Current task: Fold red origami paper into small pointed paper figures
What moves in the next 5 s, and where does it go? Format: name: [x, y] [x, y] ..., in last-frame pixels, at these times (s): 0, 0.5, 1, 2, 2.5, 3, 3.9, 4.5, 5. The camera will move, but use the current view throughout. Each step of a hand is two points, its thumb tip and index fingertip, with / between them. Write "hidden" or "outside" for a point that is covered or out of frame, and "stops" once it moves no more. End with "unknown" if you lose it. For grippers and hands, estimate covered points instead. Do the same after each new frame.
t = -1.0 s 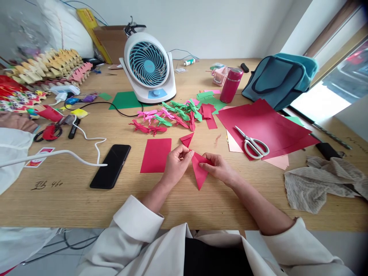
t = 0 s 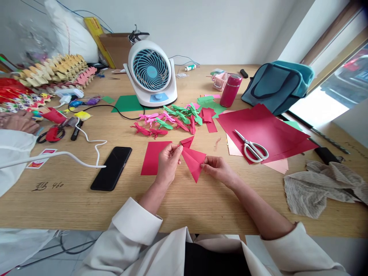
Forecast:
folded red origami paper: [194, 162] [192, 159] [196, 161] [200, 159] [203, 151] [200, 162] [200, 163] [197, 168] [199, 168]
left hand: [183, 146]/[179, 152] [180, 145]/[177, 151] [188, 149]/[184, 154] [198, 157]/[187, 137] [192, 153]/[193, 156] [197, 161]/[193, 165] [196, 162]/[197, 164] [198, 159]/[198, 161] [200, 160]/[200, 161]
right hand: [199, 165]/[204, 170] [201, 161]/[202, 167] [200, 163]/[206, 168] [208, 156]/[209, 143] [205, 158]/[206, 159] [202, 159]/[204, 158] [199, 163]/[200, 162] [204, 163]/[198, 164] [203, 162]/[200, 161]

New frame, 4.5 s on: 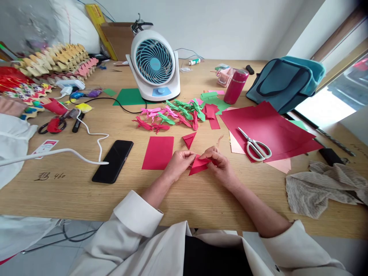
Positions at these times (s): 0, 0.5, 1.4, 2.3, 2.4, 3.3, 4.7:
folded red origami paper: [199, 164] [200, 164] [200, 164] [202, 165] [202, 165] [202, 159] [207, 164]
left hand: [200, 155]/[200, 157] [202, 156]/[202, 157] [200, 155]/[199, 159] [204, 158]/[204, 152] [204, 159]/[204, 152] [200, 156]/[202, 146] [209, 165]/[204, 166]
right hand: [206, 159]/[200, 160] [206, 158]/[203, 157] [206, 159]/[199, 161] [208, 159]/[199, 163] [208, 159]/[199, 163] [206, 165]/[201, 149] [206, 154]/[206, 159]

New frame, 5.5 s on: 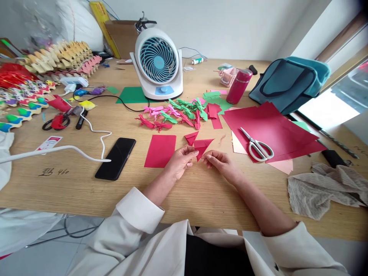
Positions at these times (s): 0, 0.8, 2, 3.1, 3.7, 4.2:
folded red origami paper: [202, 147] [206, 149] [205, 148] [205, 147] [208, 149] [209, 150]
right hand: [206, 155]/[203, 161] [201, 159]/[204, 166] stops

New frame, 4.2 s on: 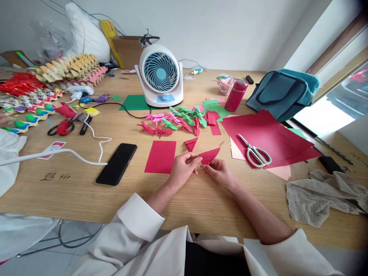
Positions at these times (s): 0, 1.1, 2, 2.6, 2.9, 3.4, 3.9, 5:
right hand: [201, 165]/[204, 170] [205, 161]/[203, 159] [204, 161]/[204, 163] [205, 162]/[205, 163] [205, 162]/[206, 165] [205, 163]/[205, 165] [206, 164]/[208, 167] [204, 164]/[209, 168]

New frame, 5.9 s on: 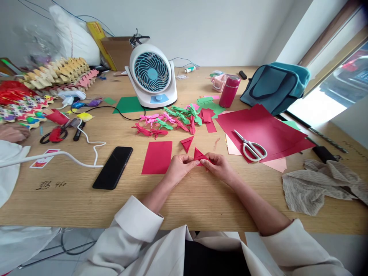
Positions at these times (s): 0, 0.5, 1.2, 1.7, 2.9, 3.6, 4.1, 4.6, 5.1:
folded red origami paper: [199, 156] [199, 157] [198, 157] [199, 158] [199, 162] [199, 163] [198, 164] stops
left hand: [202, 161]/[197, 164] [201, 162]/[195, 166] [202, 161]/[192, 166] [202, 162]/[195, 166] [201, 161]/[195, 165] [201, 161]/[195, 164] [200, 161]/[194, 164] [199, 160]/[194, 163] [195, 153]/[191, 157]

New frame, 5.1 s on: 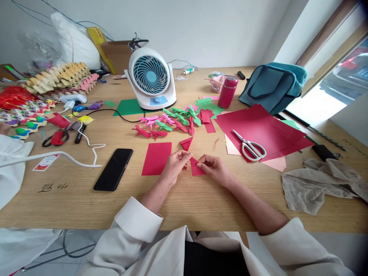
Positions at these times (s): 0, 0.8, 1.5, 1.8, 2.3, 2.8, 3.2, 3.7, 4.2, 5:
folded red origami paper: [196, 167] [205, 166] [204, 174] [204, 167] [200, 165] [202, 163] [206, 167] [200, 156] [196, 153] [190, 150]
left hand: [194, 154]/[190, 158] [200, 168]/[192, 172] [201, 172]/[193, 175] [202, 167]/[194, 171] [199, 161]/[192, 168] [197, 159]/[192, 166] [201, 163]/[196, 169] [194, 156]/[191, 162] [192, 153]/[188, 160] [190, 151]/[186, 158]
right hand: [197, 164]/[199, 168] [198, 166]/[203, 168] [207, 154]/[208, 157] [208, 152]/[205, 160] [199, 164]/[205, 169] [201, 159]/[207, 164] [201, 159]/[206, 164] [197, 165]/[200, 169] [197, 166]/[203, 171] [197, 165]/[199, 169]

